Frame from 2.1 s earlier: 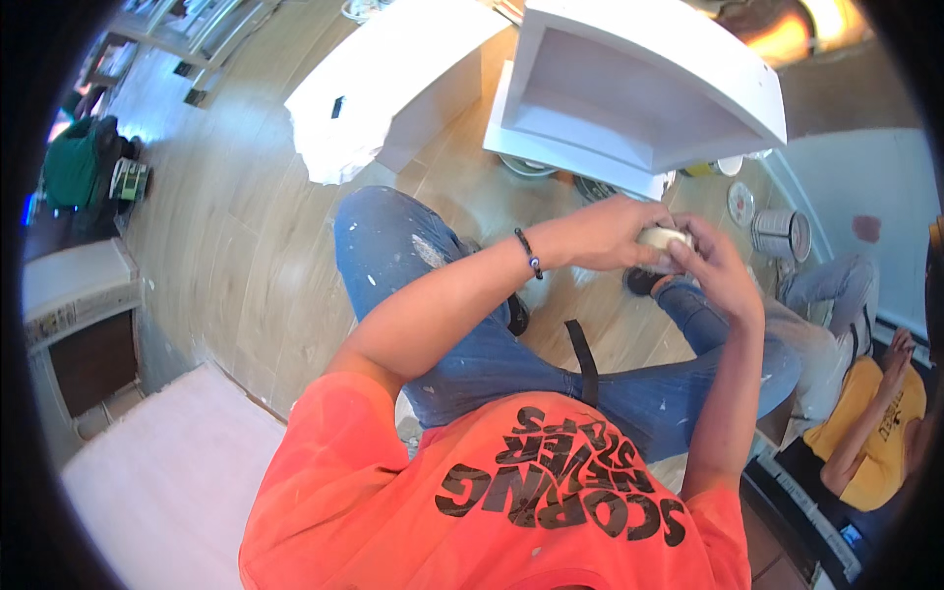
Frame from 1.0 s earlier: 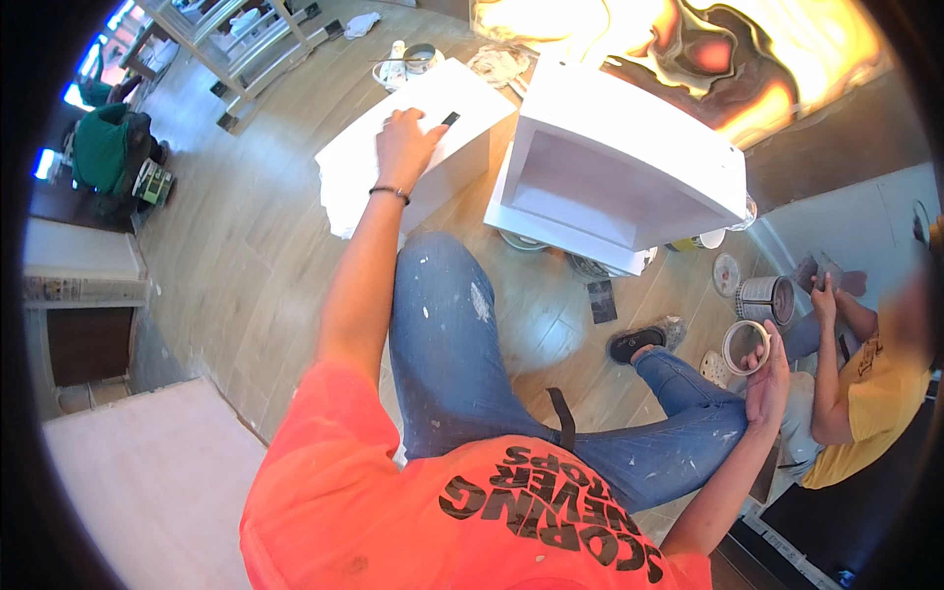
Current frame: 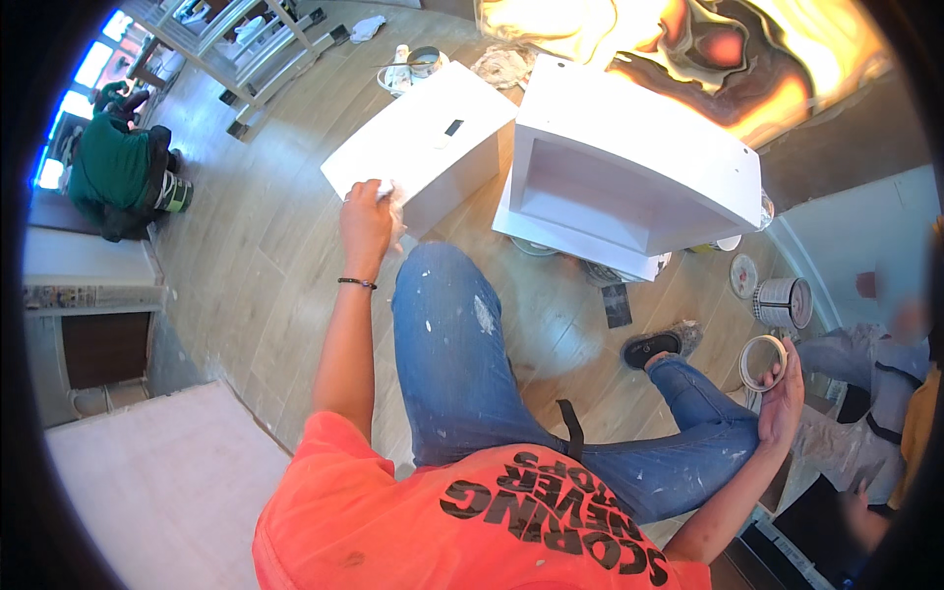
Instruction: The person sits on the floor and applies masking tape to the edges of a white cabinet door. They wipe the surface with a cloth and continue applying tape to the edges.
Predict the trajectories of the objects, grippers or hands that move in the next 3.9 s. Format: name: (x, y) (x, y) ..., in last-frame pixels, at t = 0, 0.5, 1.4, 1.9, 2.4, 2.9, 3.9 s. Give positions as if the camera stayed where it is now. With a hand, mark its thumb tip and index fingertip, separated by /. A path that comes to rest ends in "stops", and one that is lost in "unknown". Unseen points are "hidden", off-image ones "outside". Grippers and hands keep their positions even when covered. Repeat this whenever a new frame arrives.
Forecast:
roll of masking tape: (763, 363) (763, 360) (679, 322) (657, 357) (660, 364) (740, 361) (785, 390)
white cloth: (392, 209) (354, 227) (577, 397) (562, 446) (552, 438) (457, 320) hidden
left hand: (385, 187)/(374, 179) (336, 160)/(379, 151) (593, 402)/(620, 376) (594, 440)/(622, 431) (602, 397)/(626, 418) (453, 292)/(470, 270) (422, 50)/(419, 47)
right hand: (795, 358)/(786, 339) (795, 354)/(788, 333) (641, 363)/(649, 353) (629, 404)/(628, 401) (635, 412)/(636, 408) (719, 394)/(726, 380) (804, 383)/(798, 374)

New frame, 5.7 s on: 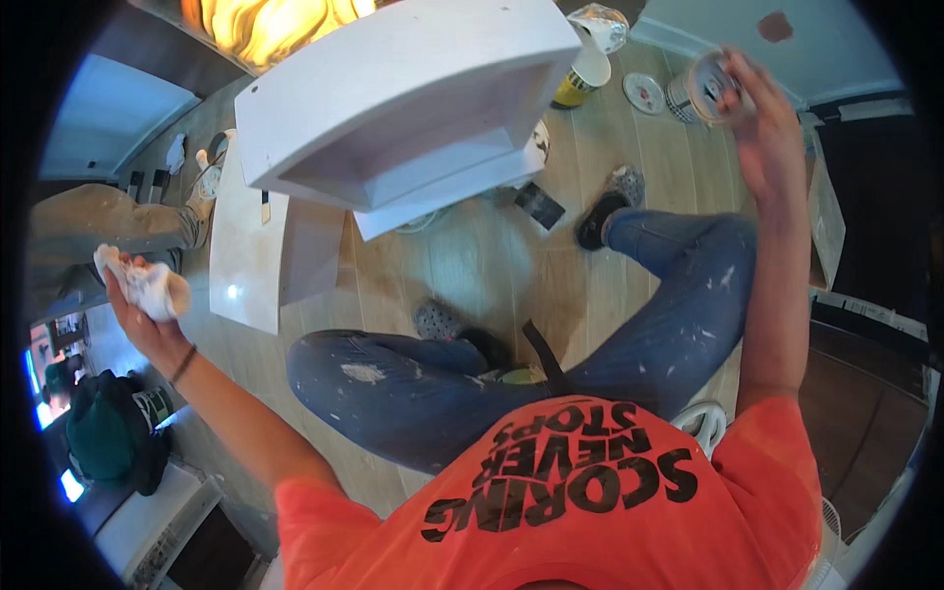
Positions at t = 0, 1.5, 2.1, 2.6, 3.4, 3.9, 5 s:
white cloth: (145, 285) (432, 226) (416, 241) (417, 228) (461, 209) (452, 216) hidden
left hand: (119, 276)/(123, 249) (479, 187)/(479, 172) (471, 195)/(474, 184) (467, 182)/(465, 168) (508, 169)/(508, 162) (497, 173)/(497, 157) (477, 184)/(476, 172)
right hand: (742, 67)/(724, 51) outside outside outside outside outside/(518, 9) outside/(528, 3)

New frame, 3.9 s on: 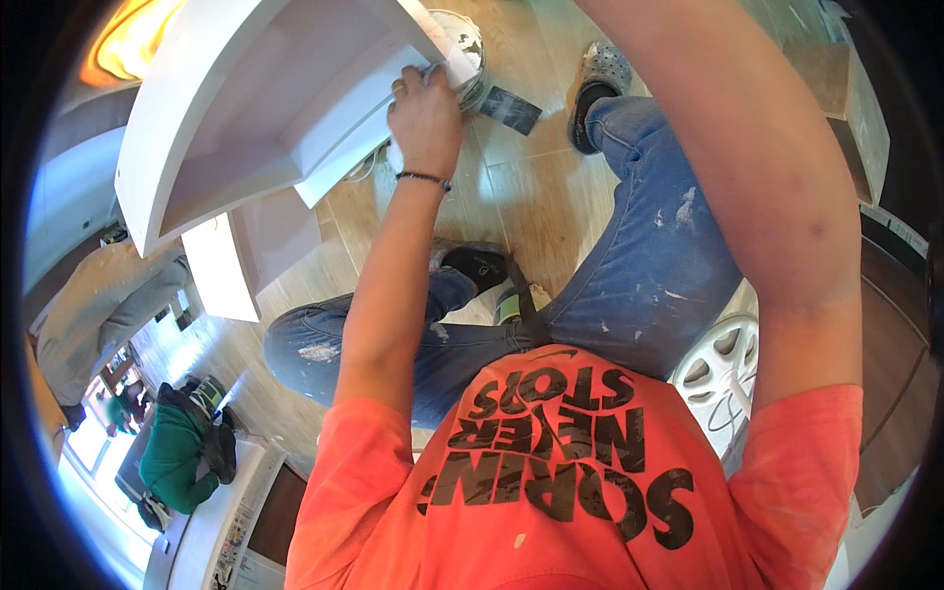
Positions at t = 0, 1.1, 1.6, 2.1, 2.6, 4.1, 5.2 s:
white cloth: (395, 155) hidden (347, 213) (359, 200) (409, 151) (279, 200) (345, 126)
left hand: (437, 94)/(433, 76) (416, 112)/(413, 99) (373, 143)/(369, 125) (389, 129)/(385, 108) (445, 94)/(440, 78) (284, 200)/(281, 199) (345, 130)/(337, 122)

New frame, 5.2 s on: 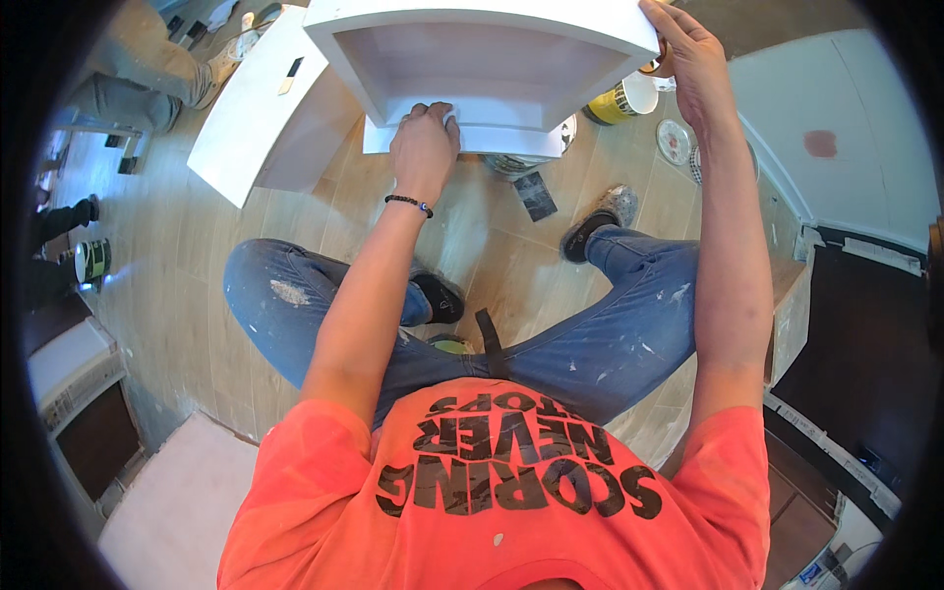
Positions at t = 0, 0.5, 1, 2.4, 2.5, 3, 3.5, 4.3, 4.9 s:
white cloth: (450, 118) (514, 108) (527, 118) (528, 117) (529, 115) hidden hidden (425, 199) (570, 181)
left hand: (451, 121)/(445, 110) (510, 108)/(511, 100) (517, 112)/(519, 108) (515, 113)/(518, 105) (517, 108)/(520, 101) (501, 107)/(506, 98) (408, 105)/(401, 102) (445, 140)/(447, 134) (573, 155)/(567, 124)
right hand: (651, 4)/(640, 10) (641, 1)/(630, 9) (637, 1)/(626, 8) outside/(627, 1) outside/(625, 3) outside/(624, 4) outside/(629, 6) outside/(630, 6) (573, 127)/(554, 135)

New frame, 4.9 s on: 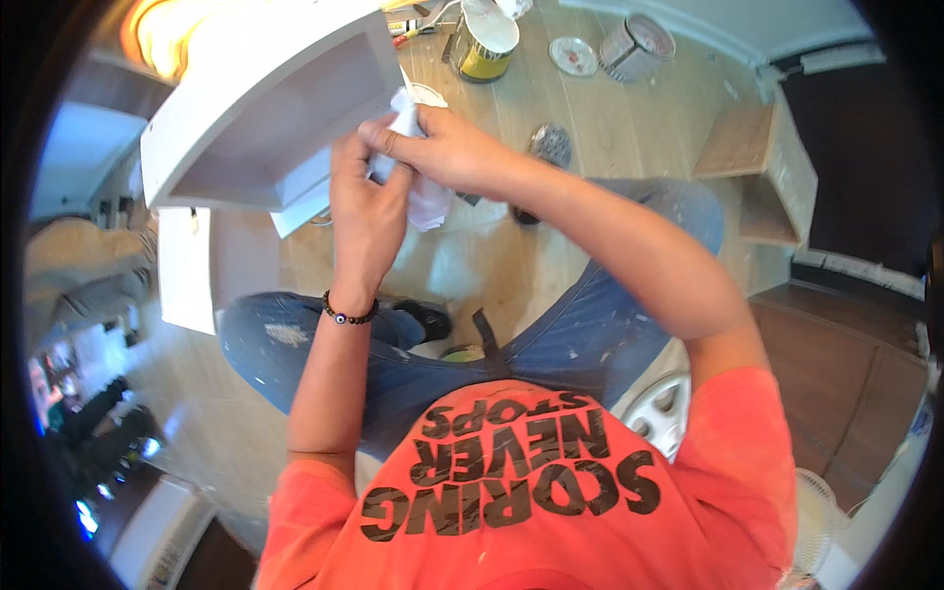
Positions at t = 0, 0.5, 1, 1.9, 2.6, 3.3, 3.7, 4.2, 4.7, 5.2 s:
roll of masking tape: hidden (401, 109) (359, 132) hidden hidden hidden hidden hidden hidden hidden
white cloth: (417, 170) (437, 179) (453, 176) (504, 1) (347, 45) (366, 27) (356, 41) (229, 126) (222, 177) (230, 169)
left hand: (399, 147)/(383, 122) (408, 137)/(404, 105) (344, 142)/(339, 113) (151, 195)/(151, 178) (166, 169)/(168, 154) (171, 163)/(174, 147) (177, 160)/(180, 145) stops
right hand: (375, 126)/(387, 137) (419, 88)/(411, 128) (437, 74)/(441, 132) outside (265, 37)/(275, 28) (276, 18)/(286, 9) (276, 22)/(284, 15) (165, 139)/(168, 130) (172, 180)/(178, 174) (182, 163)/(184, 163)

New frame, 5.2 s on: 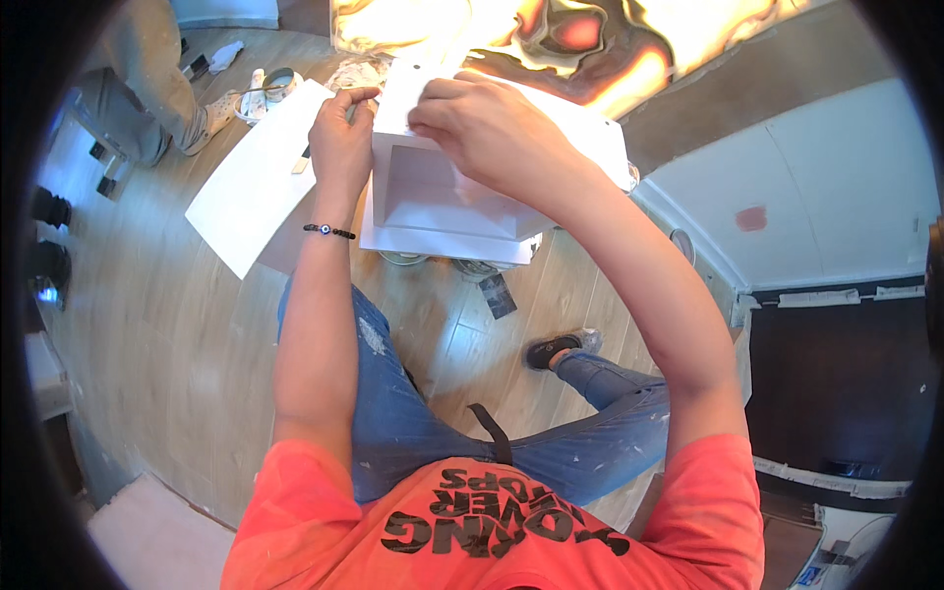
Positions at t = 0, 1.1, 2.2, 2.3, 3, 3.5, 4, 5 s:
white cloth: (472, 189) hidden (463, 185) (471, 177) (473, 158) (459, 173) (452, 169) (453, 150)
right hand: (436, 135)/(426, 132) (448, 148)/(420, 134) (411, 116)/(405, 116) (419, 115)/(414, 118) (417, 100)/(417, 102) (388, 122)/(389, 111) (395, 112)/(394, 100) (398, 93)/(395, 86)

